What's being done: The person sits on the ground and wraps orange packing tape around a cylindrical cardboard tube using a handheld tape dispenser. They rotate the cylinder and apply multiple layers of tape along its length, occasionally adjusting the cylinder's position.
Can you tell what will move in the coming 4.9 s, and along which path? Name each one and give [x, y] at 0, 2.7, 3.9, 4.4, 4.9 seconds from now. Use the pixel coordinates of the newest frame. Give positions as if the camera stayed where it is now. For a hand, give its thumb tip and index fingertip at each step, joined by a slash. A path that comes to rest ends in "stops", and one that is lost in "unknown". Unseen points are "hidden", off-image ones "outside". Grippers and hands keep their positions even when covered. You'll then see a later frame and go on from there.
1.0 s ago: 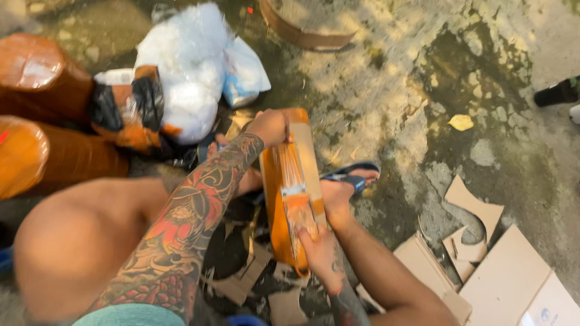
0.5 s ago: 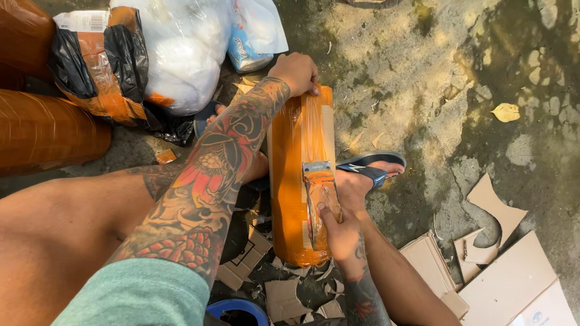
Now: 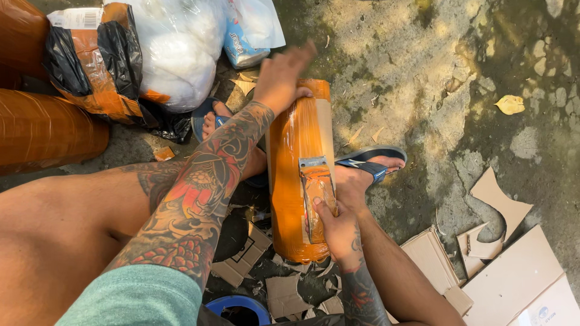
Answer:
orange tape dispenser with tape roll: [317, 197] [331, 304] [350, 285] [359, 302] [408, 215]
left hand: [311, 93]/[302, 61] [331, 116]/[321, 93] [325, 252]/[332, 221] [307, 204]/[322, 186] [322, 122]/[327, 94]
right hand: [317, 200]/[311, 203] [328, 287]/[328, 307] [314, 242]/[323, 253] [369, 278]/[359, 284] [409, 234]/[398, 226]

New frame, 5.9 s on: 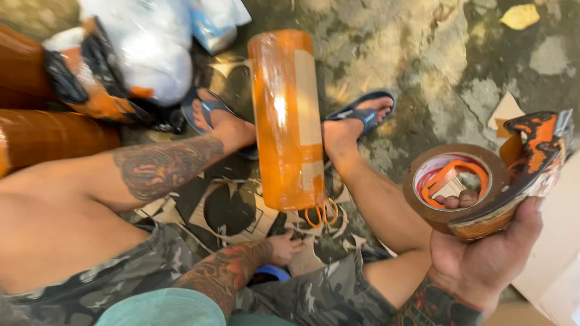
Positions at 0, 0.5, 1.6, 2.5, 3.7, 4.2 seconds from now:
orange-taped cardboard tube: [287, 120] [287, 120] [287, 120] [287, 120] [290, 128] [286, 132]
orange tape dispenser with tape roll: [480, 181] [481, 184] [448, 188] [423, 179] [393, 175] [362, 171]
small cardboard scrap: [305, 258] hidden [288, 4] [264, 152] [295, 83] [251, 234]
left hand: [288, 267]/[293, 261] [301, 270]/[307, 264] [276, 13]/outside [267, 164]/[269, 137] [287, 95]/[306, 72] [238, 229]/[259, 206]
right hand: [542, 206]/[508, 184] [539, 202]/[507, 177] [491, 209]/[469, 193] [464, 192]/[441, 174] [415, 178]/[399, 174] [387, 175]/[370, 175]

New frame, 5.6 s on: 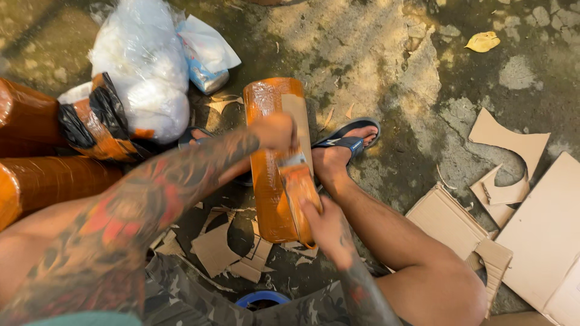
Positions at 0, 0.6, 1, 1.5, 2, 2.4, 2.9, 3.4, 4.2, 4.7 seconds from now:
orange tape dispenser with tape roll: [301, 190] [304, 167] [302, 165] [300, 165] [304, 176] [321, 250] [322, 279] [325, 277] [349, 257] [353, 251]
left hand: [291, 149]/[291, 146] [282, 86]/[285, 83] [280, 82]/[284, 84] [292, 100]/[294, 88] [290, 115]/[287, 92] [297, 117]/[294, 92] unknown
right hand: [304, 202]/[307, 208] [307, 161]/[304, 165] [305, 156]/[302, 163] [305, 154]/[306, 159] [303, 164]/[312, 161] [324, 244]/[327, 265] [326, 268]/[325, 287] [327, 259]/[326, 281] [334, 227]/[334, 242] [336, 239]/[349, 243]

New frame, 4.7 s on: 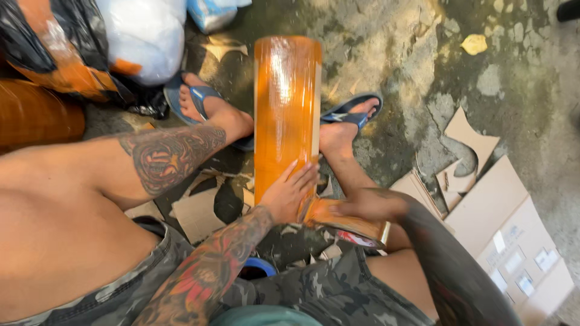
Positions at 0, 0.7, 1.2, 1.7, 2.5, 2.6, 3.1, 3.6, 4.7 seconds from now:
orange tape dispenser with tape roll: [349, 225] [383, 172] [420, 181] [426, 193] [409, 193] [410, 191] [420, 194] [412, 194] [360, 181]
small cardboard scrap: [198, 216] [192, 196] [214, 185] [301, 205] [302, 117] [299, 164] [302, 161] hidden [250, 203]
left hand: [305, 207]/[318, 175] [215, 186]/[209, 175] [212, 202]/[213, 192] [278, 215]/[302, 207] [272, 126]/[298, 107] [282, 167]/[307, 159] [294, 165]/[314, 151] [277, 163]/[245, 147] [290, 128]/[274, 114]
right hand: [337, 212]/[343, 216] [407, 175]/[391, 168] [447, 191]/[431, 179] [453, 206]/[436, 190] [442, 207]/[423, 195] [443, 206]/[424, 192] [450, 208]/[431, 192] [442, 203]/[424, 189] [379, 192]/[363, 182]

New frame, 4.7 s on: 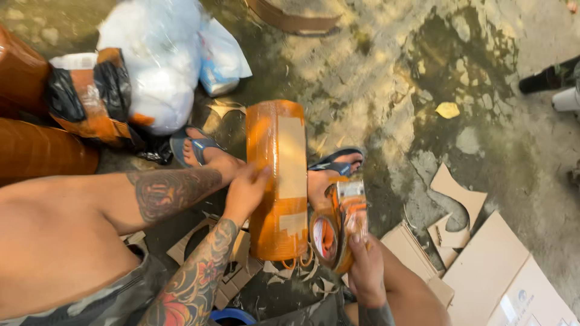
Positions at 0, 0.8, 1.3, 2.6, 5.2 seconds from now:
orange tape dispenser with tape roll: [339, 225] [298, 230] [295, 207] [301, 230] [310, 295]
left hand: [277, 175]/[265, 163] [296, 181]/[290, 189] [284, 165]/[287, 163] [285, 113]/[287, 73] unknown
right hand: [356, 236]/[343, 227] [302, 244]/[304, 243] [297, 219]/[295, 220] [304, 228]/[295, 237] [311, 283]/[306, 303]

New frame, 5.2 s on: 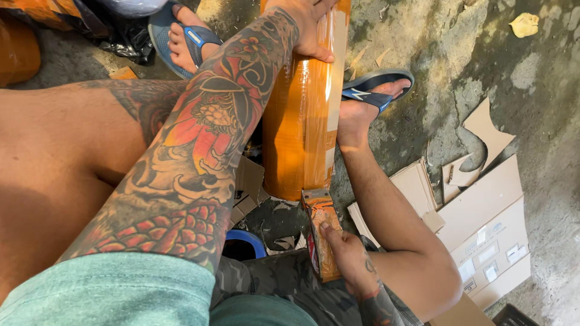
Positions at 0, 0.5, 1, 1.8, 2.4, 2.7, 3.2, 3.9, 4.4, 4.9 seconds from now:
orange-taped cardboard tube: hidden [302, 99] [300, 96] [296, 89] [298, 97] [296, 94] stops
orange tape dispenser with tape roll: [323, 235] [318, 233] [319, 230] [321, 233] [343, 211] [378, 244] [380, 192] [370, 178] [377, 176] [378, 180]
small cardboard scrap: [250, 177] [250, 177] [250, 177] [250, 177] [250, 177] [250, 177] [250, 177] [250, 177] [251, 164] outside
right hand: [325, 225]/[316, 241] [324, 221]/[316, 237] [322, 214]/[315, 229] [321, 212]/[313, 228] [322, 166]/[328, 168] [368, 208]/[360, 219] [415, 199]/[395, 195] [394, 187]/[378, 177] [402, 189]/[388, 178] [406, 194]/[391, 184]

